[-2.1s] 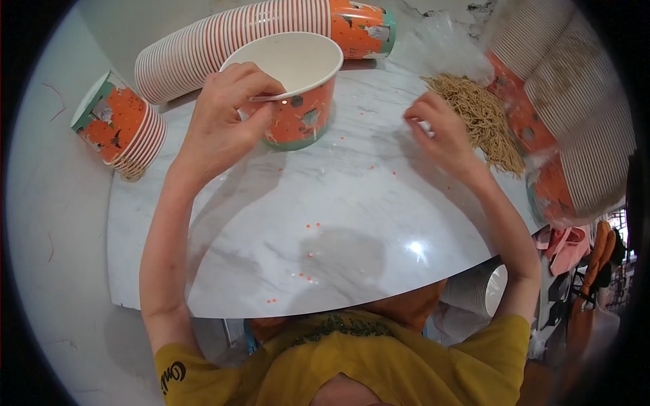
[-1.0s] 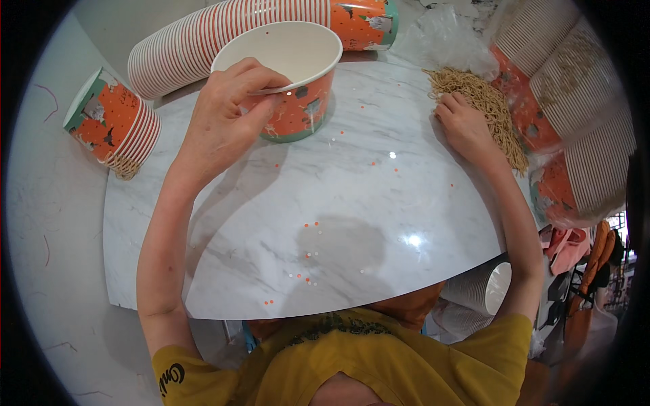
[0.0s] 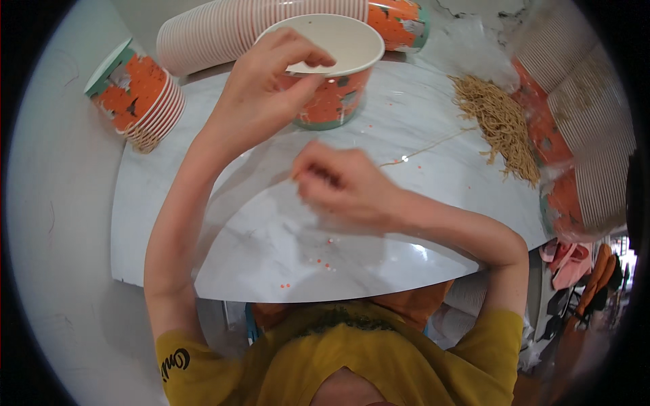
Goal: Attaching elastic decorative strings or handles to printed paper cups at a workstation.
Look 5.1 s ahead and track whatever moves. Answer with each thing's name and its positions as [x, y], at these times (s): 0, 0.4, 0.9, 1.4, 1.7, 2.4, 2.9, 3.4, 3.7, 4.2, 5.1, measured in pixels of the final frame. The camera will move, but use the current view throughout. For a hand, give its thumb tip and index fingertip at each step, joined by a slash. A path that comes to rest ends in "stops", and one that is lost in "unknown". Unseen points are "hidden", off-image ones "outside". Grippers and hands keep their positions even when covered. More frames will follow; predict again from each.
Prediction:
orange printed paper cup: [327, 73] [327, 73] [327, 73] [327, 73] [327, 73] [304, 76] [296, 81] [293, 82] [287, 87] [284, 92] [267, 88]
tan twine string: [400, 160] [368, 172] [366, 163] [359, 163] [356, 163] [361, 154] [361, 152] [360, 151] [362, 153] [362, 152] [318, 137]
left hand: [315, 77]/[325, 65] [327, 107]/[323, 126] [349, 115]/[341, 137] [337, 126]/[331, 138] [334, 125]/[326, 138] [306, 84]/[316, 78] [318, 90]/[321, 83] [315, 91]/[318, 78] [315, 77]/[323, 77] [326, 81]/[320, 85] [280, 66]/[276, 65]
right hand: [302, 185]/[301, 178] [350, 124]/[345, 126] [356, 121]/[353, 107] [351, 135]/[346, 122] [346, 132]/[347, 123] [342, 94]/[347, 90] [341, 91]/[348, 90] [339, 90]/[343, 90] [337, 91]/[338, 91] [336, 88]/[340, 88] [309, 132]/[303, 134]

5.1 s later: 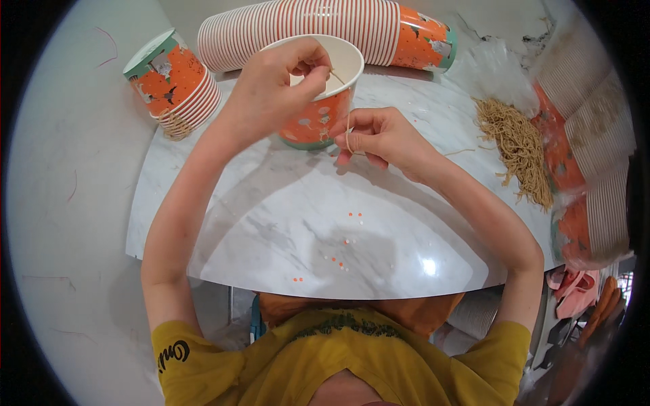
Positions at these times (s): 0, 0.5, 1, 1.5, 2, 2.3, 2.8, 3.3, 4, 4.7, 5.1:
orange printed paper cup: [313, 93] [313, 93] [313, 93] [308, 90] [347, 77] stops
tan twine string: [349, 142] [358, 132] [355, 132] [362, 131] [354, 129] [353, 129] [348, 123] [335, 118] [348, 122] [345, 121] [347, 117]
left hand: [322, 72]/[318, 71] [277, 72]/[280, 70] [317, 140]/[323, 127] [296, 117]/[294, 91] [297, 97]/[296, 75] [340, 101]/[340, 98] [350, 120]/[344, 123] [323, 106]/[327, 112] [338, 113]/[345, 115] [340, 119]/[341, 122] [342, 119]/[341, 121]
right hand: [341, 137]/[335, 138] [354, 129]/[340, 130] [345, 123]/[330, 133] [350, 119]/[340, 129] [346, 122]/[339, 133] [346, 120]/[341, 130] [345, 128]/[341, 136] [358, 116]/[352, 120] [358, 118]/[353, 109] [353, 121]/[350, 116] [354, 118]/[354, 118]

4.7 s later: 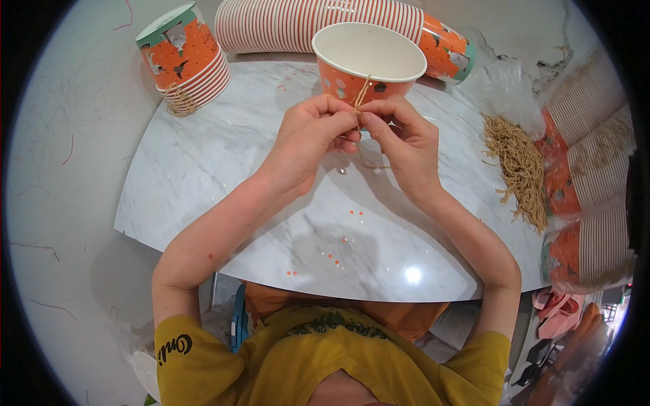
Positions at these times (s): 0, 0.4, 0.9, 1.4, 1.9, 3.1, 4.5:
tan twine string: [359, 118] [361, 114] [359, 113] [353, 104] [341, 108] [343, 100] [343, 106]
left hand: [354, 115]/[355, 118] [356, 115]/[355, 117] [350, 89]/[355, 99] [346, 96]/[342, 101] [337, 104]/[332, 104] [331, 97]/[325, 82] [330, 104]/[335, 95]
right hand: [367, 119]/[364, 114] [368, 116]/[367, 116] [367, 114]/[363, 117] [364, 101]/[361, 102] [345, 94]/[347, 89] [350, 111]/[350, 104] [349, 108]/[350, 110]

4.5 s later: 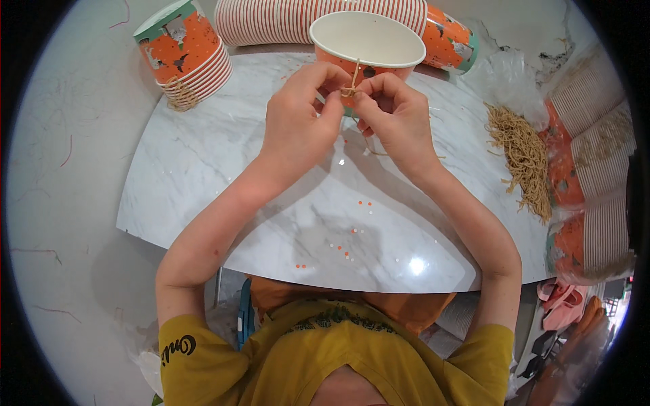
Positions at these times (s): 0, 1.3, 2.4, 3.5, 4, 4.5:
tan twine string: [350, 95] [346, 94] [352, 105] [350, 109] [351, 110] [348, 103]
left hand: [337, 93]/[342, 84] [340, 86]/[343, 94] [351, 86]/[350, 87] [342, 87]/[344, 91] [343, 84]/[342, 90] [337, 78]/[339, 84]
right hand: [356, 97]/[357, 100] [352, 96]/[350, 100] [358, 103]/[348, 107] [352, 104]/[341, 109] stops

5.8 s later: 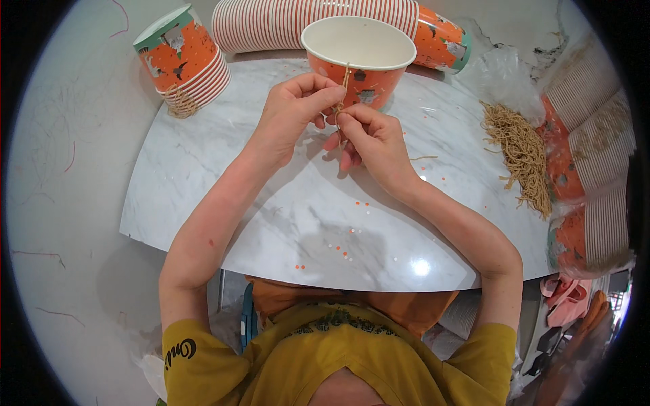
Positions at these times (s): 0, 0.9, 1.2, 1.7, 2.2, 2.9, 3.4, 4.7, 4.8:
orange printed paper cup: [356, 67] [356, 67] [356, 67] [356, 67] [356, 67] [356, 67] [356, 67] [373, 79] [372, 79]
tan twine string: [338, 114] [337, 116] [337, 117] [332, 121] [331, 128] [331, 131] [338, 127] [309, 158] [316, 145]
left hand: [341, 90]/[339, 95] [339, 89]/[338, 95] [339, 89]/[337, 94] [335, 86]/[333, 91] [337, 90]/[334, 95] [326, 117]/[330, 121] [338, 114]/[337, 121] [330, 111]/[339, 112] [343, 125]/[353, 122]
right hand: [343, 116]/[332, 128] [340, 118]/[330, 130] [340, 118]/[329, 130] [336, 125]/[326, 137] [336, 133]/[330, 144] [329, 148]/[320, 151] [332, 146]/[325, 155] [313, 194]/[318, 190] [325, 175]/[325, 172]

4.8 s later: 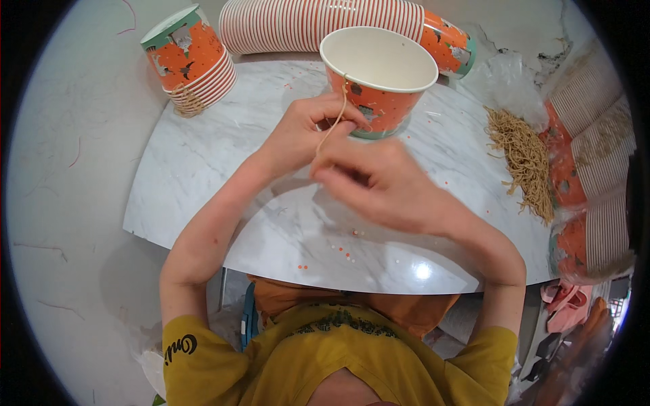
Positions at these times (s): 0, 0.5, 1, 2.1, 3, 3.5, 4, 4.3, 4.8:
orange printed paper cup: [377, 83] [374, 85] [353, 90] [343, 87] [349, 80] [347, 80] stops
tan twine string: [321, 147] [419, 58] [393, 62] [383, 69] [386, 67] [383, 67] [362, 66] [368, 77] [374, 79]
left hand: [347, 128]/[358, 126] [357, 104]/[367, 84] [301, 64]/[307, 67] [334, 106]/[337, 98] [293, 78]/[309, 62] [324, 88]/[330, 74] [321, 86]/[324, 77] [318, 86]/[323, 72] [326, 90]/[325, 78]
right hand: [329, 177]/[329, 173] [428, 59]/[425, 61] [414, 71]/[412, 75] [406, 71]/[399, 69] [408, 83]/[392, 74] [401, 87]/[385, 75] [377, 104]/[366, 74] [374, 109]/[361, 72] [366, 109]/[364, 63]

